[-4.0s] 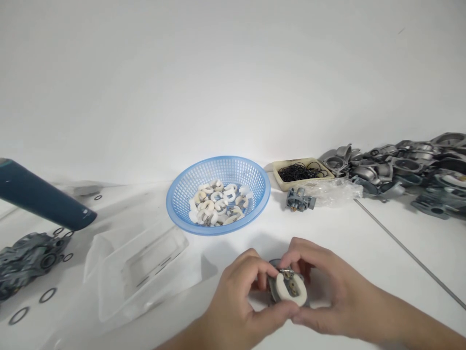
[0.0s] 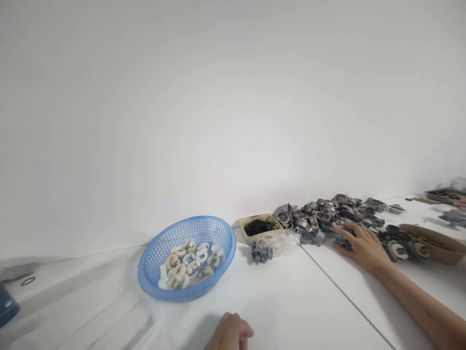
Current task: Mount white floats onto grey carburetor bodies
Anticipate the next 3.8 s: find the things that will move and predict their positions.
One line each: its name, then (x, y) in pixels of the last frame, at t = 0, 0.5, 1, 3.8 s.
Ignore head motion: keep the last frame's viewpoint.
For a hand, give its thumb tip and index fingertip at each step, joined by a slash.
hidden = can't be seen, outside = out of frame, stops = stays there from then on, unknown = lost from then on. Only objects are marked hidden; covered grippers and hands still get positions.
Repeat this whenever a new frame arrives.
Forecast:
right hand: (339, 241)/(332, 229) (343, 237)/(341, 230) (342, 250)/(344, 234) unknown

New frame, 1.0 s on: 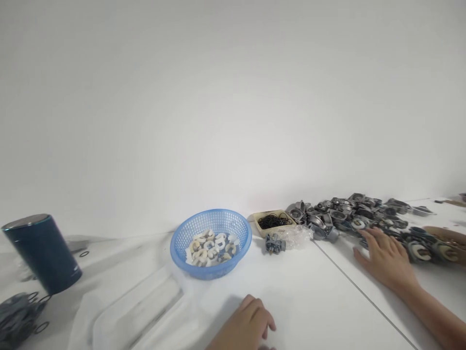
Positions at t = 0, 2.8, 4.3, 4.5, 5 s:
grey carburetor body: (275, 244) (275, 244) hidden (259, 316) (259, 316)
clear plastic bag: (294, 236) (294, 236) (294, 236) (294, 236) (293, 224)
left hand: outside/(271, 336) (25, 251)/outside (197, 268)/(193, 255) (199, 271)/(197, 258) (204, 272)/(203, 261)

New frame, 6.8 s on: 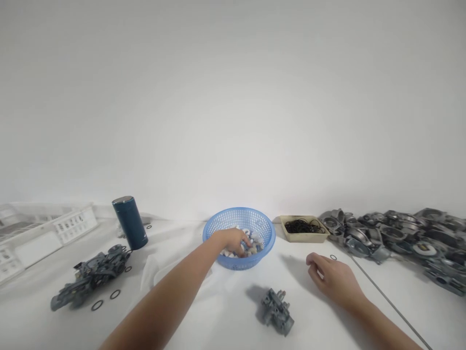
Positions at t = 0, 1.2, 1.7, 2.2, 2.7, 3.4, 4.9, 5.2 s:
grey carburetor body: (277, 311) (277, 311) (280, 315) (283, 323) (283, 324) (275, 313) (275, 320) (278, 321)
white horseshoe-shaped float: hidden (291, 271) (292, 285) (293, 297) (293, 307) (285, 292) (292, 311) (294, 318)
left hand: (246, 254)/(246, 247) (278, 324)/(276, 282) (287, 349)/(277, 295) outside/(273, 311) (278, 326)/(280, 310) (265, 330)/(270, 309) (285, 344)/(279, 312) outside/(286, 309)
right hand: (314, 266)/(311, 267) (290, 271)/(288, 270) (292, 272)/(293, 284) (289, 279)/(291, 295) (287, 285)/(292, 303) (283, 274)/(285, 292) (288, 289)/(292, 310) (286, 302)/(294, 316)

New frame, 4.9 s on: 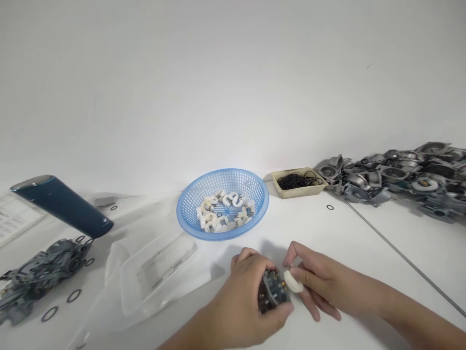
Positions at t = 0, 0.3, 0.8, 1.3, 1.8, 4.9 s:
white horseshoe-shaped float: (292, 281) (294, 288) (290, 293) (292, 290) (287, 289) hidden
left hand: (286, 315)/(277, 281) (290, 317)/(283, 275) (294, 316)/(279, 270) (298, 314)/(277, 270) (296, 321)/(278, 270) unknown
right hand: (288, 261)/(291, 275) (285, 274)/(294, 283) (285, 281)/(288, 283) (288, 284)/(291, 280) (280, 269)/(286, 272) (183, 268)/(181, 268)

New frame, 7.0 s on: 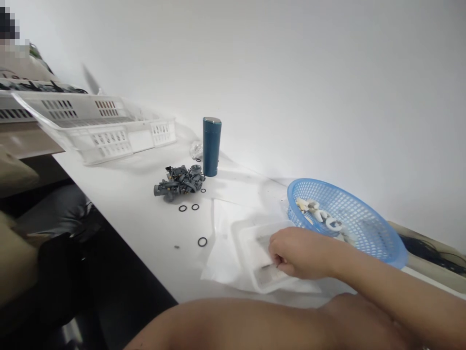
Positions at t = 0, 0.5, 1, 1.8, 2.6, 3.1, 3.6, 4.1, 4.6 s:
grey carburetor body: hidden hidden (397, 349) outside outside outside outside outside outside
small metal hinge pin: hidden hidden (431, 327) outside outside outside outside outside outside
right hand: (289, 264)/(288, 272) (295, 259)/(291, 262) (443, 332)/(455, 339) outside outside outside outside outside outside

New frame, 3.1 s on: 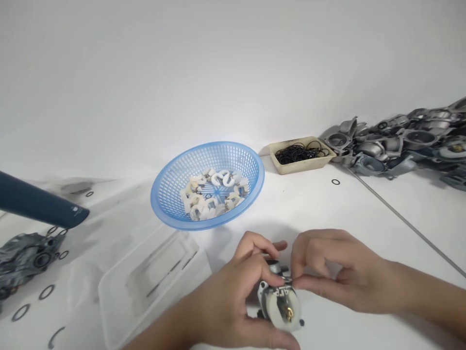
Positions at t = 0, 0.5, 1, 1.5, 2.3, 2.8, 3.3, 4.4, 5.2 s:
grey carburetor body: (277, 297) (274, 287) (270, 284) (271, 282) (274, 286) (277, 287) (278, 289) (280, 296) (275, 287)
white horseshoe-shaped float: (283, 307) (281, 299) (278, 296) (279, 296) (279, 301) (280, 305) (280, 305) (284, 310) (280, 295)
left hand: outside/(282, 291) outside/(284, 286) (291, 341)/(281, 278) (289, 346)/(281, 280) (295, 345)/(280, 287) outside/(282, 289) outside/(278, 291) outside/(289, 295) (294, 342)/(282, 281)
right hand: (297, 284)/(338, 282) (298, 281)/(339, 278) (297, 283)/(343, 278) (297, 285)/(343, 283) (302, 289)/(338, 302) (311, 281)/(336, 319) (305, 283)/(347, 313) (300, 292)/(335, 317) (291, 280)/(300, 282)

